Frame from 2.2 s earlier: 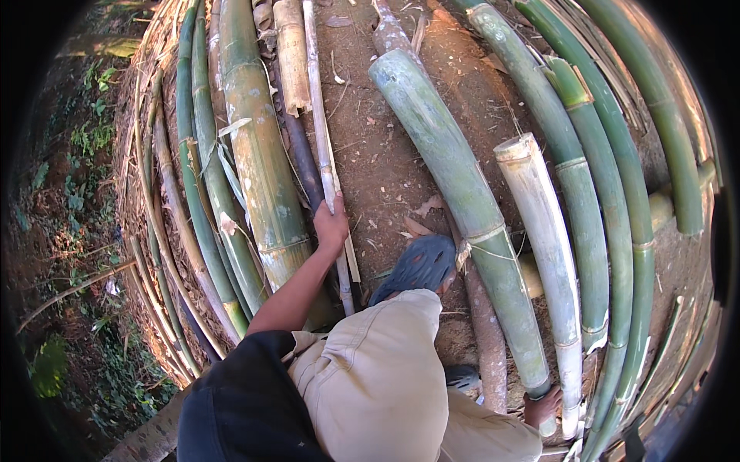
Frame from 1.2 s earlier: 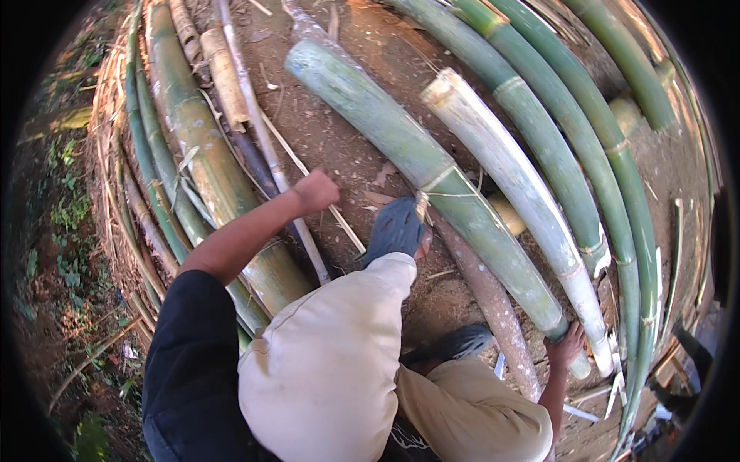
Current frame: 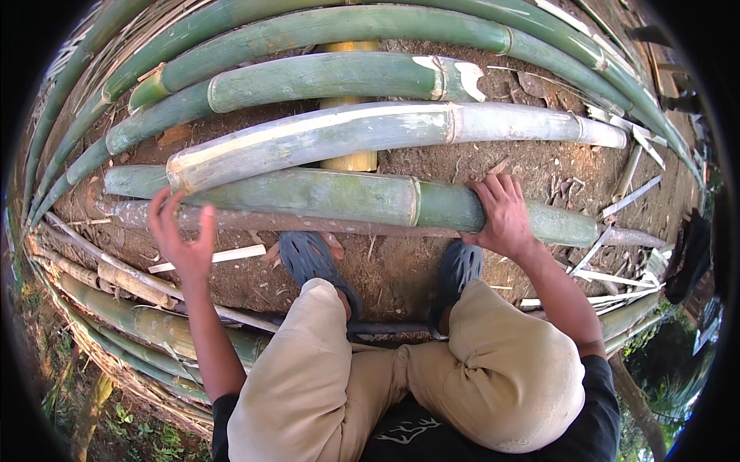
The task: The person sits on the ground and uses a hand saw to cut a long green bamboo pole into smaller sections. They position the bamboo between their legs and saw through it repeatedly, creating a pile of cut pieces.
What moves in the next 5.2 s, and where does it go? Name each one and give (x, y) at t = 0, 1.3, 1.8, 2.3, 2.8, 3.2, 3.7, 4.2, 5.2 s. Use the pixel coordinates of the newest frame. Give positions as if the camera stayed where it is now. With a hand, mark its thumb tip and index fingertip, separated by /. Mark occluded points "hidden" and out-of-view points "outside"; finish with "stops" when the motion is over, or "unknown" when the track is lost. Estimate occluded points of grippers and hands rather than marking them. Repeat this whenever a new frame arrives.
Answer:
thick green bamboo section tied with twine: (387, 200) (424, 109) (385, 55) (354, 35) (345, 30) (360, 42) (385, 64) (394, 50) (383, 59)
hand saw with wooden handle: (508, 264) (508, 264) (508, 264) (508, 264) (508, 264) (536, 269) (632, 386) hidden (401, 133)
left hand: (209, 207)/(178, 194) (272, 166)/(271, 86) (300, 111)/(285, 52) (274, 80)/(271, 32) (274, 68)/(275, 27) (289, 84)/(283, 35) (305, 107)/(305, 49) (321, 86)/(316, 39) (328, 81)/(311, 40)
right hand: (470, 231)/(471, 183) (548, 165)/(558, 94) (511, 71)/(501, 4) (525, 247)/(541, 227) (543, 304)/(553, 289) (536, 316)/(546, 305) (603, 350)/(604, 347) outside/(623, 460) (411, 236)/(417, 239)

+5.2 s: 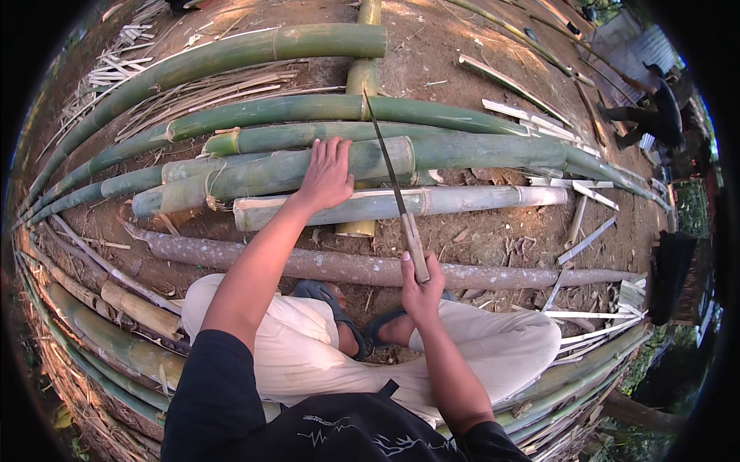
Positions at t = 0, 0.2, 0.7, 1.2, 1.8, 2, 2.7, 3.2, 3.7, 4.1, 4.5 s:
hand saw with wooden handle: (397, 196) (398, 198) (402, 201) (400, 194) (402, 191) (403, 204) (405, 206) (404, 196) (399, 178) (397, 189) (396, 203)
left hand: (351, 168)/(345, 141) (371, 152)/(352, 140) (368, 140)/(346, 140) (362, 140)/(351, 140) (359, 134)/(351, 137) (357, 133)/(350, 137) (359, 133)/(350, 136) (360, 130)/(355, 132) (358, 134)/(352, 138) stops
right hand: (404, 255)/(408, 260) (398, 258)/(405, 263) (394, 263)/(402, 267) (395, 252)/(402, 261) (399, 253)/(404, 261) (399, 263)/(404, 269) (403, 265)/(405, 273) (402, 260)/(408, 270) (404, 250)/(405, 260) (393, 254)/(400, 257) (389, 271)/(397, 271)

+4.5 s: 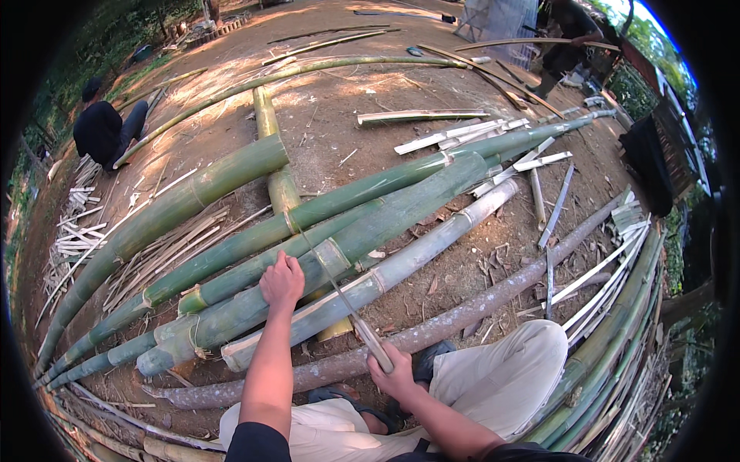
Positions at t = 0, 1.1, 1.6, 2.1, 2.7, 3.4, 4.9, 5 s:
hand saw with wooden handle: (345, 301) (367, 304) (372, 333) (362, 326) (340, 285) (361, 321) (342, 277) (341, 284)
right hand: (370, 358)/(377, 355) (390, 352)/(392, 357) (388, 371)/(393, 373) (377, 365)/(384, 365) (365, 333)/(372, 336) (379, 360)/(387, 364) (368, 332)/(373, 338) (367, 331)/(372, 336)

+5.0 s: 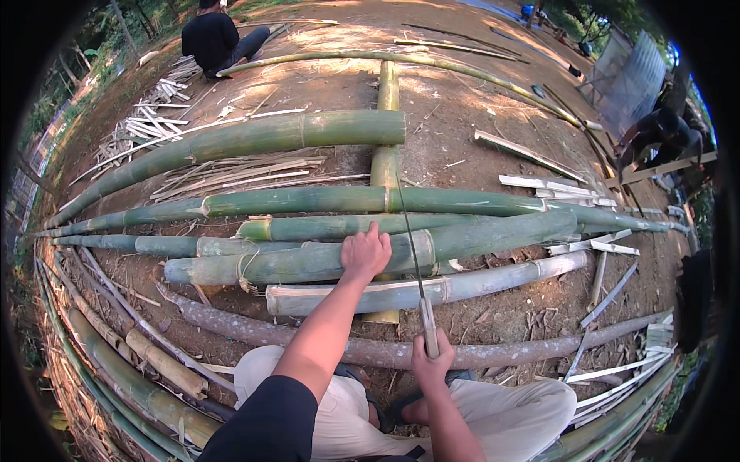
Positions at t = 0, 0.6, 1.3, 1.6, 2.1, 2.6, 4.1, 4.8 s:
thick green bamboo section tied with twine: (408, 251) (409, 250) (402, 249) (400, 250) (398, 249) (409, 246) (390, 241) (394, 244)
hand saw with wooden handle: (419, 280) (419, 293) (407, 255) (412, 321) (402, 269) (421, 304) (409, 315) (409, 270)
left hand: (381, 235)/(374, 233) (384, 233)/(377, 233) (379, 234)/(371, 233) (378, 232)/(371, 233) (378, 230)/(372, 231) (380, 230)/(373, 231) (367, 222)/(359, 222) (372, 225)/(364, 226)
right hand: (421, 333)/(423, 339) (409, 349)/(416, 341) (405, 306)/(406, 302) (409, 381)/(413, 374) (404, 322)/(406, 314) (418, 363)/(416, 358) (402, 377)/(405, 366) (406, 330)/(407, 326)

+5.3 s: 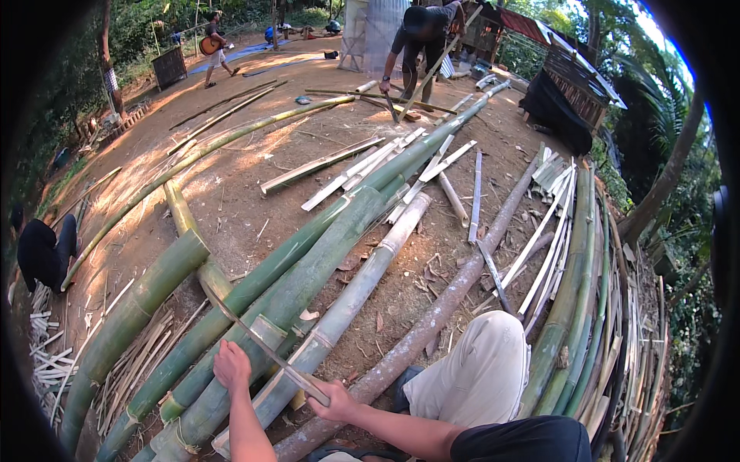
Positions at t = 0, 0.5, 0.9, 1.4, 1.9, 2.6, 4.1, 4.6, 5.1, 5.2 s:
thick green bamboo section tied with twine: (259, 341) (263, 338) (269, 339) (267, 335) (268, 337) (269, 337) (275, 343) (279, 349) (275, 359) (275, 359)
hand saw with wooden handle: (269, 352) (279, 352) (300, 359) (288, 348) (297, 354) (314, 370) (303, 364) (311, 378) (303, 379) (300, 381)
left hand: (230, 342)/(228, 344) (235, 343)/(235, 349) (238, 341)/(238, 344) (237, 339)/(238, 343) (235, 339)/(237, 343) (239, 342)/(240, 346) (247, 351)/(245, 352) (254, 358)/(247, 356) outside outside
right hand: (315, 399)/(312, 394) (330, 397)/(325, 394) (336, 396)/(334, 396) (336, 391)/(332, 391) (340, 394)/(336, 393) (350, 409)/(348, 407) (345, 406)/(342, 406) (350, 418)/(345, 416) (340, 419)/(338, 416) (334, 420)/(334, 418)

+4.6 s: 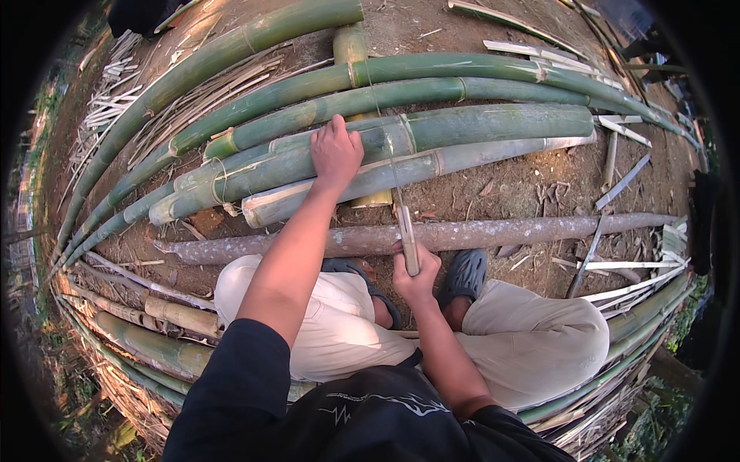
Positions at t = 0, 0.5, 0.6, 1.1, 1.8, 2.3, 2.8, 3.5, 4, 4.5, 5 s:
hand saw with wooden handle: (397, 187) (390, 182) (387, 181) (402, 183) (399, 210) (401, 181) (397, 181) (393, 182) (398, 195) (391, 183) (390, 189)
left hand: (349, 132)/(343, 126) (181, 240)/(170, 234) (198, 259)/(187, 253) (199, 270)/(193, 259) (330, 187)/(316, 165) (285, 202)/(268, 176) (242, 394)/(230, 378) (346, 203)/(333, 168) (351, 126)/(337, 127) (373, 151)/(343, 126) (371, 147)/(338, 124)
right hand: (400, 253)/(398, 248) (392, 246)/(391, 242) (387, 244)/(388, 242) (406, 246)/(409, 247) (397, 258)/(404, 270) (406, 238)/(412, 247) (398, 235)/(403, 241) (392, 236)/(396, 241) (398, 250)/(402, 261) (395, 236)/(398, 247) (394, 242)/(397, 251)

